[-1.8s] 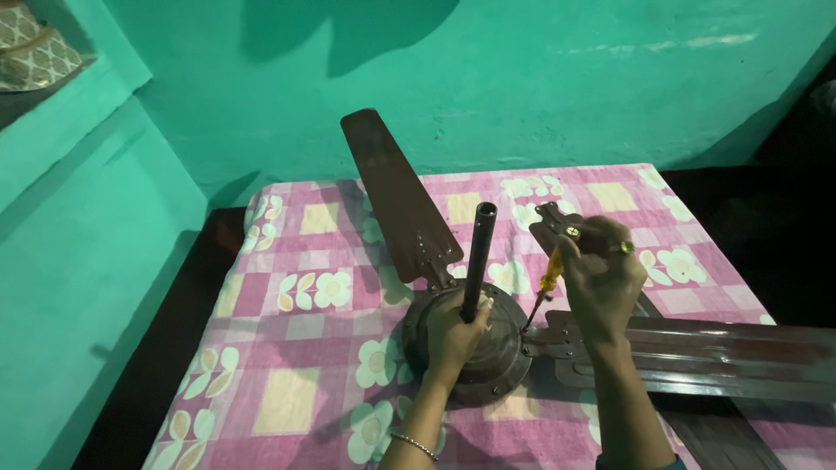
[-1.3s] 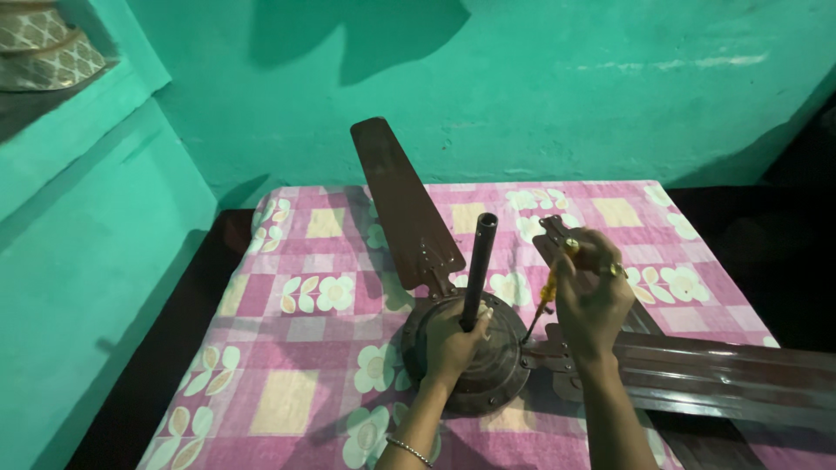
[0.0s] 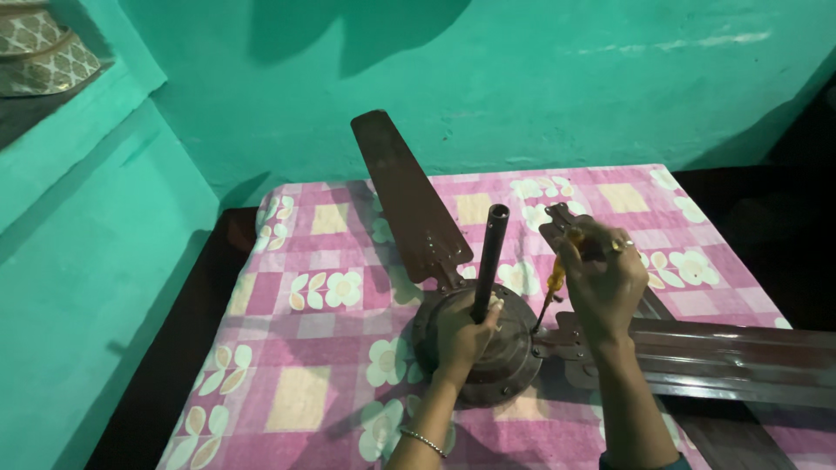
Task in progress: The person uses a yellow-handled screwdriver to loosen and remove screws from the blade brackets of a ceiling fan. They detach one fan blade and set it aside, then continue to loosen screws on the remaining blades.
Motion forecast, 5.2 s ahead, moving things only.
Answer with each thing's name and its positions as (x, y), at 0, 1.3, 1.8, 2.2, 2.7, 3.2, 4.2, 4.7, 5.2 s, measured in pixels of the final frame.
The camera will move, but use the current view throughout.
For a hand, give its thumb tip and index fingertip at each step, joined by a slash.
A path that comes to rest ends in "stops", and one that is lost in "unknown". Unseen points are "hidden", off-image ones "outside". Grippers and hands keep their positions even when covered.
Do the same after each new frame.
left hand: (500, 303)/(496, 300) (555, 309)/(544, 262) (559, 274)/(561, 266) (559, 266)/(559, 245) (564, 272)/(559, 250) (569, 269)/(565, 253) (568, 269)/(564, 250) (563, 271)/(559, 252) (559, 272)/(564, 251)
right hand: (563, 241)/(583, 221) (558, 253)/(571, 239) (549, 258)/(573, 234) (552, 253)/(565, 228) (558, 243)/(576, 224) (557, 243)/(584, 225) (566, 246)/(583, 222) (566, 247)/(582, 219) (566, 246)/(575, 219)

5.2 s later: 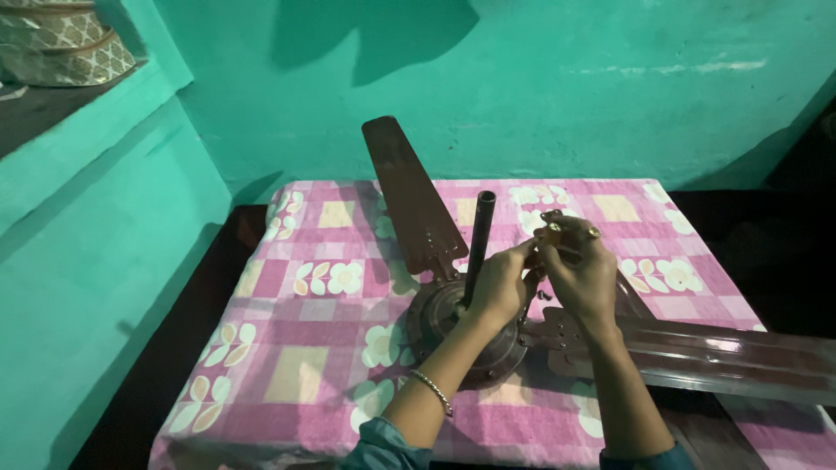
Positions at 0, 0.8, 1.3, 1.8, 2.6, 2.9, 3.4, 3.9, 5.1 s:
yellow-handled screwdriver: (538, 268) (537, 262) (538, 255) (534, 254) (535, 258) (535, 258) (529, 262) (531, 265) (528, 253)
left hand: (540, 264)/(545, 245) (546, 267)/(541, 248) (540, 263)/(535, 264) (535, 266)/(531, 253) (540, 262)/(537, 237) (544, 265)/(533, 246) (539, 263)/(533, 255) (547, 265)/(530, 262) (534, 261)/(530, 243)
right hand: (546, 238)/(555, 214) (541, 243)/(563, 209) (537, 251)/(553, 215) (531, 247)/(551, 210) (537, 241)/(550, 209) (536, 237)/(547, 213) (536, 247)/(545, 212) (539, 245)/(552, 222) (548, 285)/(548, 280)

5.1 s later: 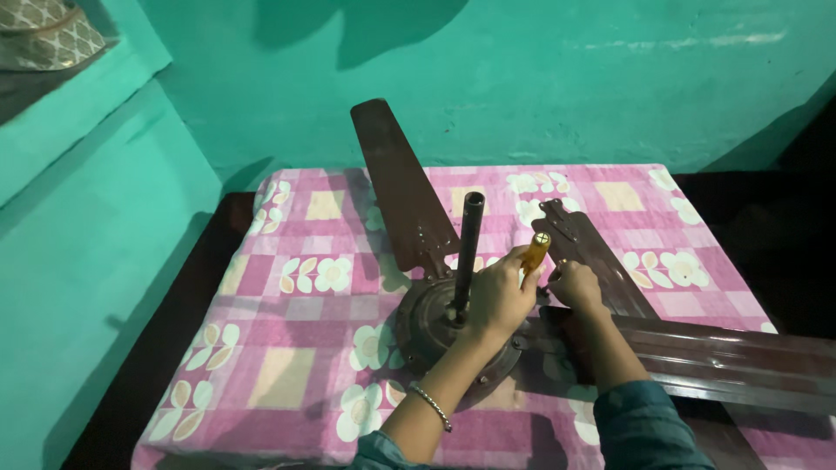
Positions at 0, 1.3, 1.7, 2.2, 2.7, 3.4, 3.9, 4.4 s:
yellow-handled screwdriver: (533, 260) (547, 263) (549, 262) (558, 259) (554, 284) (540, 287) (544, 285) (526, 287)
left hand: (540, 268)/(536, 248) (557, 282)/(540, 269) (557, 283)/(541, 266) (552, 286)/(547, 264) (515, 292)/(482, 266) (486, 298)/(472, 285) stops
right hand: (553, 284)/(553, 279) (536, 309)/(534, 293) (536, 309)/(535, 295) (537, 302)/(538, 253) (553, 244)/(562, 218) (538, 261)/(547, 230) (539, 255)/(568, 227) (515, 266)/(519, 237)

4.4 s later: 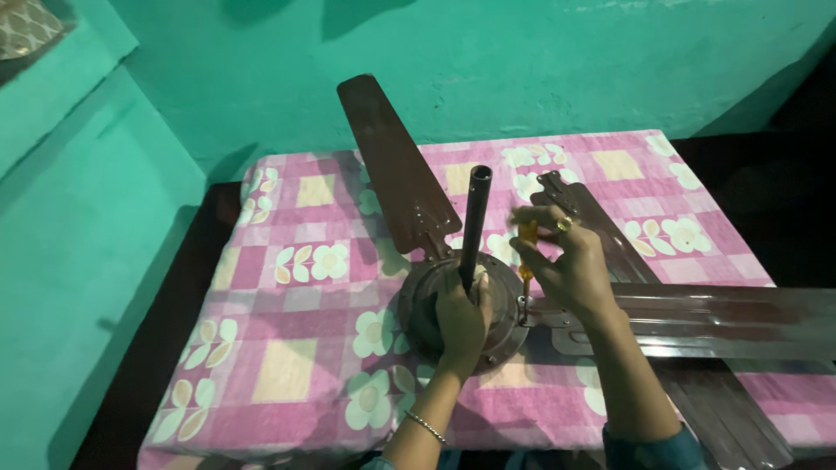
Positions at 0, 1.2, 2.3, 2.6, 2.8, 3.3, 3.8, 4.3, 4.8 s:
yellow-handled screwdriver: (526, 265) (553, 263) (551, 272) (549, 268) (553, 266) (546, 267) stops
left hand: (485, 277)/(474, 270) (484, 277)/(472, 273) (484, 278)/(472, 270) (484, 278)/(472, 272) (486, 276)/(473, 273) (485, 280)/(471, 274) (522, 274)/(493, 230) (553, 264)/(555, 246) (557, 259)/(551, 239)
right hand: (514, 244)/(517, 214) (574, 221)/(585, 214) (566, 230)/(577, 219) (560, 232)/(571, 217) (566, 234)/(572, 218) (557, 230)/(570, 214) (554, 236)/(560, 221) (553, 240)/(562, 215) (556, 228)/(562, 213)

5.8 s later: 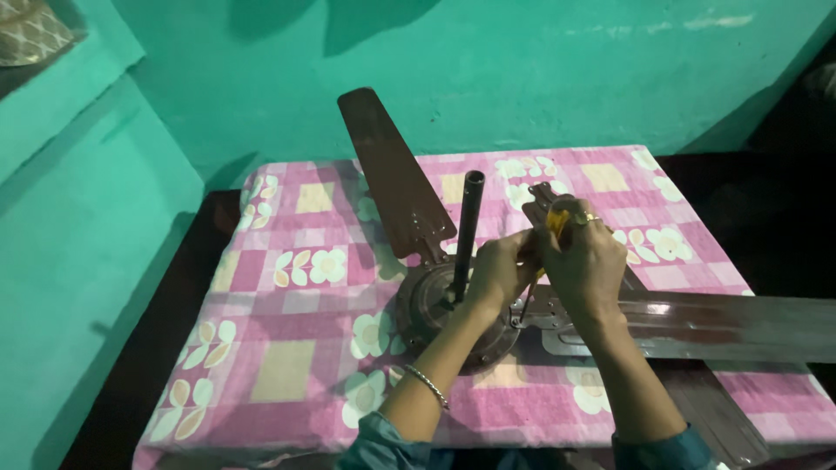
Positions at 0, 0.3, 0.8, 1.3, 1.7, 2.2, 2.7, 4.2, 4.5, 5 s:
yellow-handled screwdriver: (543, 261) (541, 262) (541, 260) (537, 253) (545, 260) (538, 255) (538, 268) (527, 258) stops
left hand: (545, 252)/(544, 242) (541, 251)/(550, 241) (543, 255)/(546, 241) (546, 255)/(533, 241) (552, 261)/(553, 244) (547, 255)/(537, 237) (537, 263)/(551, 243) (524, 257)/(525, 243) (534, 262)/(529, 250) (530, 265)/(538, 255)
right hand: (541, 228)/(559, 209) (544, 226)/(564, 205) (542, 228)/(564, 210) (540, 229)/(554, 209) (547, 229)/(574, 217) (538, 229)/(559, 213) (537, 239)/(551, 204) (523, 220)/(529, 194) (529, 233)/(527, 198) (525, 235)/(531, 205)

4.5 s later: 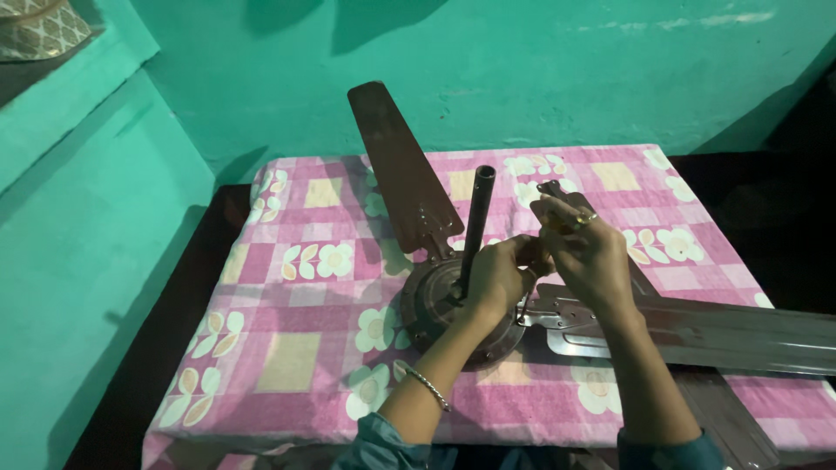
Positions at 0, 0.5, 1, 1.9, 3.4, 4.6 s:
yellow-handled screwdriver: (539, 261) (544, 260) (542, 260) (543, 248) (559, 257) (563, 258)
left hand: (549, 262)/(543, 250) (544, 265)/(553, 256) (548, 264)/(543, 247) (539, 254)/(552, 237) (573, 251)/(562, 240) (570, 254)/(555, 241)
right hand: (544, 232)/(543, 197) (540, 234)/(547, 204) (538, 230)/(553, 197) (541, 233)/(551, 200) (571, 226)/(579, 197) (563, 230)/(577, 204)

